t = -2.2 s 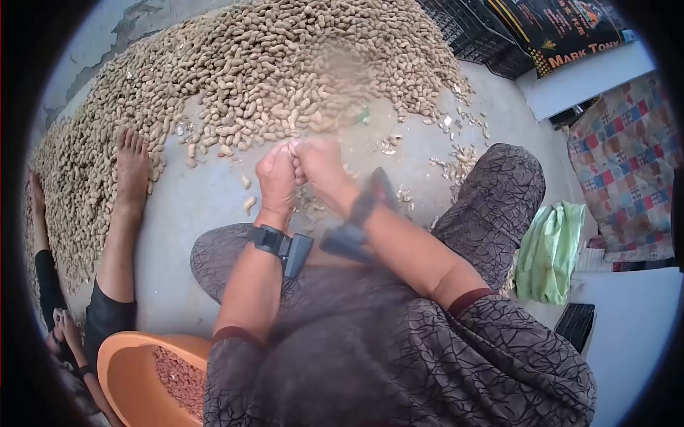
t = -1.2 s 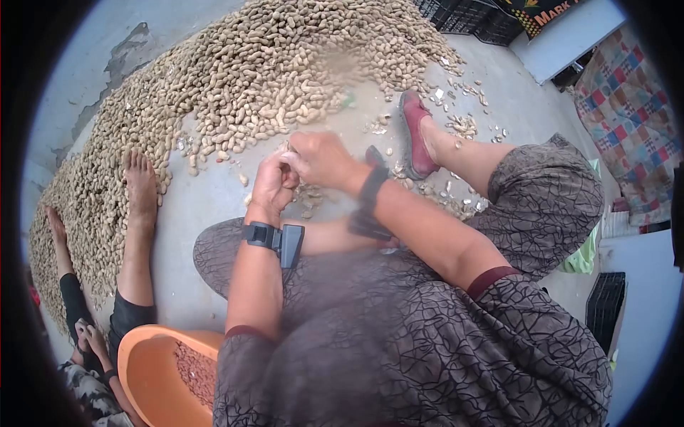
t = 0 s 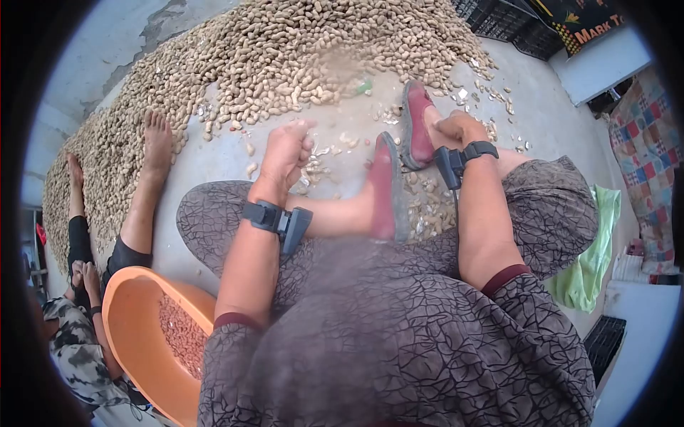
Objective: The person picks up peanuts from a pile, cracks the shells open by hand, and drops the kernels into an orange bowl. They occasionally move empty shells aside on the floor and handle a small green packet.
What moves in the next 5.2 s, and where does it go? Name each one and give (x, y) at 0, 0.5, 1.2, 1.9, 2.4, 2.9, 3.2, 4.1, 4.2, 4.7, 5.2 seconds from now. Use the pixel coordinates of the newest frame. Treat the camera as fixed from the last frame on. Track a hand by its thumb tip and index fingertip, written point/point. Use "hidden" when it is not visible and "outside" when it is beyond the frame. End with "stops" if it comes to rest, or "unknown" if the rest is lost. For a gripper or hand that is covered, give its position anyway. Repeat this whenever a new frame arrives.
left hand: (304, 124)/(312, 120) (303, 127)/(315, 126) (322, 121)/(332, 125) (297, 118)/(312, 126) (284, 92)/(295, 93) (215, 39)/(234, 38) outside/(274, 1) (158, 62)/(191, 69) (155, 63)/(187, 69) (177, 60)/(203, 69) (208, 50)/(226, 63)
right hand: (442, 127)/(448, 124) (445, 105)/(447, 100) (361, 134)/(358, 131) (300, 113)/(305, 116) (335, 69)/(343, 78) outside (542, 29)/(532, 36) (536, 72)/(516, 72) (533, 73)/(515, 73) (506, 56)/(493, 60) (466, 50)/(464, 53)

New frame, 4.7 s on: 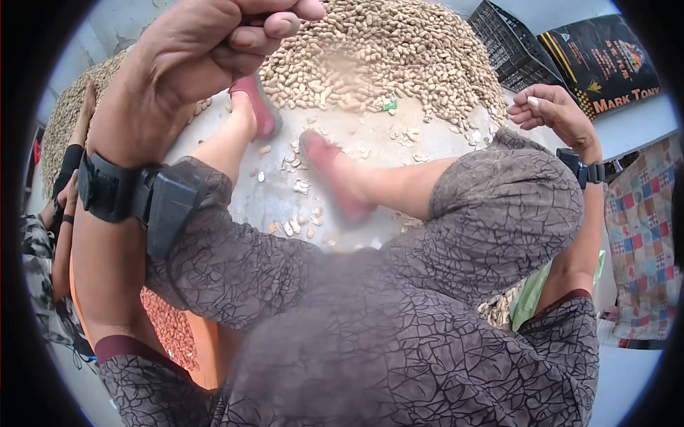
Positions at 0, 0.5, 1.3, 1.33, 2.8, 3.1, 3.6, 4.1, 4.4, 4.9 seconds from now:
small green packet: (389, 105) (389, 105) (389, 105) (389, 105) (389, 105) (389, 105) (387, 106) (369, 125) stops
peanut in shell: hidden hidden hidden hidden hidden hidden hidden (366, 100) (360, 108) (355, 112)
left hand: outside/(310, 10) (301, 6)/(309, 24) (300, 64)/(311, 73) (301, 64)/(312, 74) (351, 92)/(352, 96) (351, 104)/(347, 104) (358, 106)/(353, 103) (351, 111)/(353, 113) (358, 109)/(364, 112) (327, 126)/(332, 124)
right hand: (530, 98)/(518, 101) (497, 88)/(494, 92) (365, 198)/(377, 188) (364, 203)/(378, 192) (401, 89)/(404, 92) (402, 98)/(401, 93) (397, 101)/(396, 98) (369, 101)/(366, 102) (363, 105)/(363, 105) (373, 142)/(374, 141)

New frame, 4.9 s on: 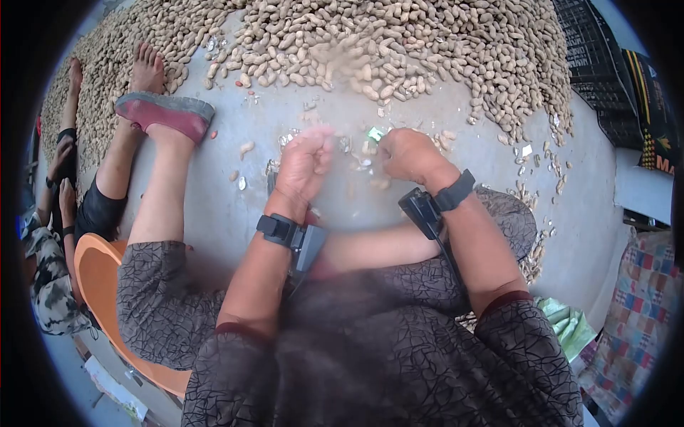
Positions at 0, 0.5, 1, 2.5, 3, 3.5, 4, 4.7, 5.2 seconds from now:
peanut in shell: (359, 134) (349, 142) (339, 151) (347, 140) (350, 139) (339, 145) (333, 136) (317, 143) (324, 142)
left hand: (321, 135)/(330, 131) (332, 137)/(342, 137) (335, 151)/(344, 143) (353, 168)/(368, 153) (349, 166)/(363, 137) (330, 145)/(349, 138) (331, 141)/(345, 126) (310, 135)/(325, 138) (320, 133)/(330, 141)
right hand: (386, 162)/(389, 157) (370, 175)/(378, 169) (340, 160)/(366, 156) (342, 145)/(337, 142) (336, 154)/(333, 140) (326, 163)/(332, 152) (335, 136)/(330, 143) (312, 160)/(321, 157) (325, 149)/(335, 145)

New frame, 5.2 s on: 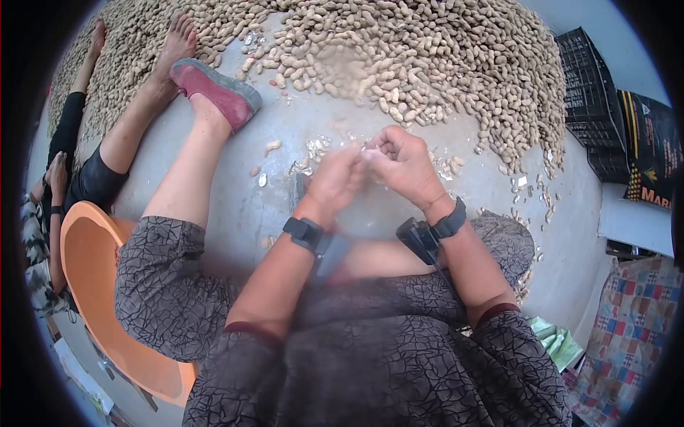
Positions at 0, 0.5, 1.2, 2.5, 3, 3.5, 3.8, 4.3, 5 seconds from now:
peanut in shell: hidden hidden (411, 122) (378, 156) (378, 151) (378, 152) (378, 152) (382, 150) (370, 147)
left hand: (357, 141)/(365, 150) (380, 158)/(385, 155) (387, 171)/(397, 166) (372, 152)/(385, 148) (374, 161)/(389, 147) (374, 167)/(391, 154) (379, 154)/(393, 147) (376, 156)/(389, 155) (369, 152)/(375, 144)
right hand: (368, 154)/(375, 153) (403, 144)/(407, 145) (413, 126)/(419, 121) (386, 156)/(384, 147) (376, 156)/(367, 152) (374, 158)/(370, 154) (374, 158)/(364, 157) (377, 151)/(371, 153) (370, 146)/(373, 155)

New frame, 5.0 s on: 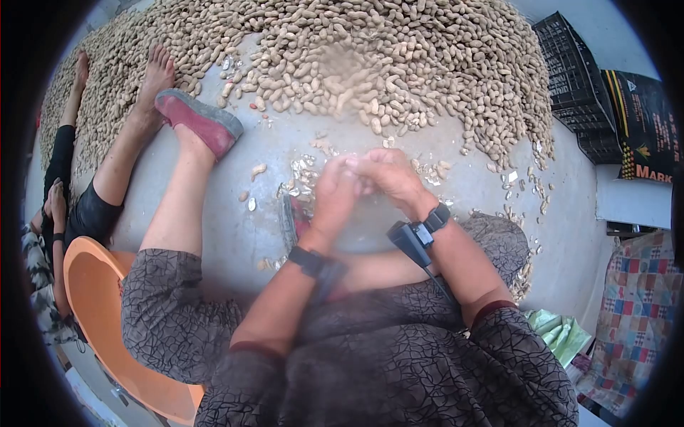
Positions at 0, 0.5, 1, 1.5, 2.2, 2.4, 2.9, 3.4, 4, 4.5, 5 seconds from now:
peanut in shell: hidden hidden hidden hidden hidden hidden (376, 131) (357, 169) (366, 172) (369, 171) (364, 174)
left hand: (350, 168)/(357, 160) (341, 172)/(348, 165) (338, 170)/(346, 171) (340, 167)/(348, 174) (341, 169)/(350, 164) (344, 166)/(352, 166) (344, 171)/(353, 171) (350, 171)/(355, 161) (366, 186)/(370, 179) (365, 183)/(370, 183) (358, 178)/(363, 182)
right hand: (350, 163)/(355, 171) (342, 170)/(347, 177) (350, 169)/(353, 171) (353, 169)/(355, 160) (376, 137)/(381, 130) (382, 135)/(387, 126) (380, 139)/(385, 134) (363, 168)/(366, 164) (365, 176)/(372, 171) (370, 173)/(373, 174) (370, 172)/(372, 173)

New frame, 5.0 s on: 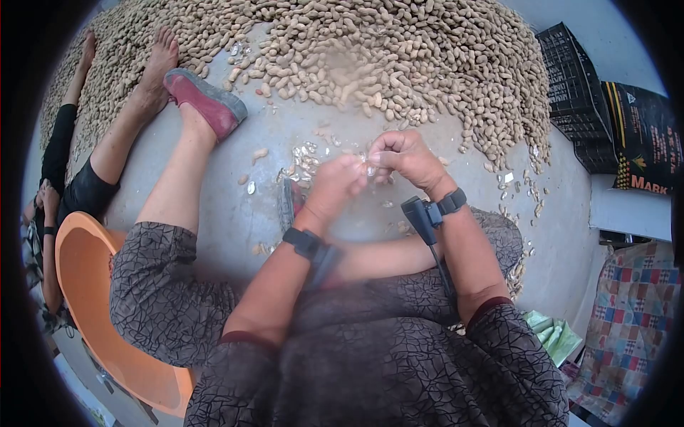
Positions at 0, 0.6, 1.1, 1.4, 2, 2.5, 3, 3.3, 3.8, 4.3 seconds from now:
peanut in shell: hidden hidden hidden hidden hidden hidden (399, 129) (363, 152) stops
left hand: (360, 164)/(365, 168) (349, 157)/(355, 164) (357, 163)/(364, 166) (355, 168)/(359, 171) (353, 160)/(363, 157) (348, 154)/(355, 158) (349, 154)/(358, 154) (349, 153)/(357, 152) (348, 157)/(353, 149) (354, 158)/(360, 155)
right hand: (373, 158)/(374, 160) (358, 172)/(364, 163) (366, 159)/(367, 159) (364, 168)/(361, 160) (368, 158)/(369, 155) (406, 127)/(411, 126) (401, 126)/(403, 127) (372, 149)/(371, 151) (366, 152)/(365, 148) (365, 152)/(364, 151)

